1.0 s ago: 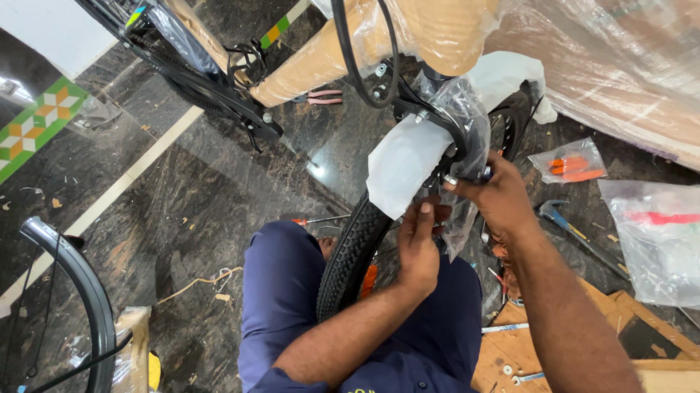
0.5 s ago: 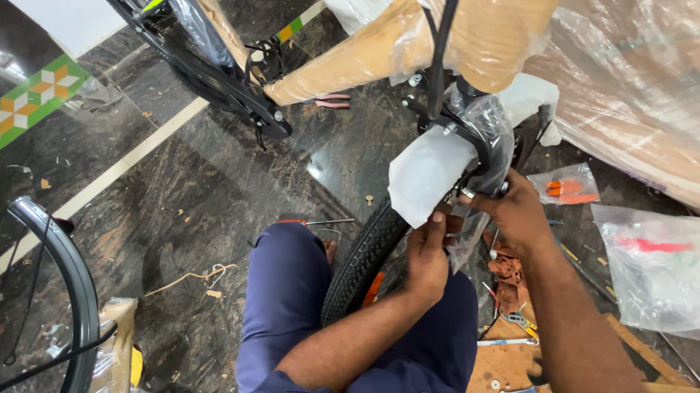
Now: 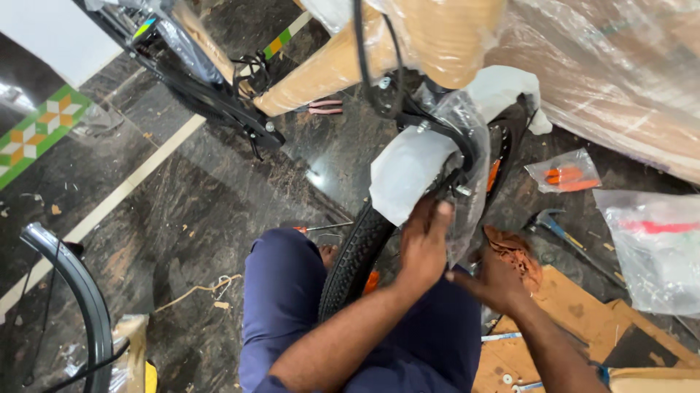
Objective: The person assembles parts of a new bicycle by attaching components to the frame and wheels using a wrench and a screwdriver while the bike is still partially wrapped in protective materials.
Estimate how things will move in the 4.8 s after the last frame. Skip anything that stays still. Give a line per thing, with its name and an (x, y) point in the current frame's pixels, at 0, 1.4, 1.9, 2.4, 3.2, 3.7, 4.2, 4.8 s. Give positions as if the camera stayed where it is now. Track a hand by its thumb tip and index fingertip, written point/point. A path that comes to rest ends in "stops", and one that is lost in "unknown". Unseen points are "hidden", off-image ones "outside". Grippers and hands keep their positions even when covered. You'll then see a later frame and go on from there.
silver wrench: hidden (527, 189) (464, 198) (474, 195) (503, 180) (482, 179) (481, 184) (492, 209)
left hand: (445, 210)/(440, 201) (437, 180)/(448, 173) (436, 180)/(444, 179) (439, 179)/(450, 169) (431, 289)/(431, 270) (371, 254)/(349, 228) (373, 258)/(347, 229) (450, 208)/(449, 196)
right hand: (465, 261)/(481, 252) (479, 197)/(482, 194) (467, 198)/(458, 206) (472, 198)/(475, 196) (461, 203)/(475, 170) (445, 197)/(459, 154) (446, 199)/(458, 160) (486, 215)/(487, 216)

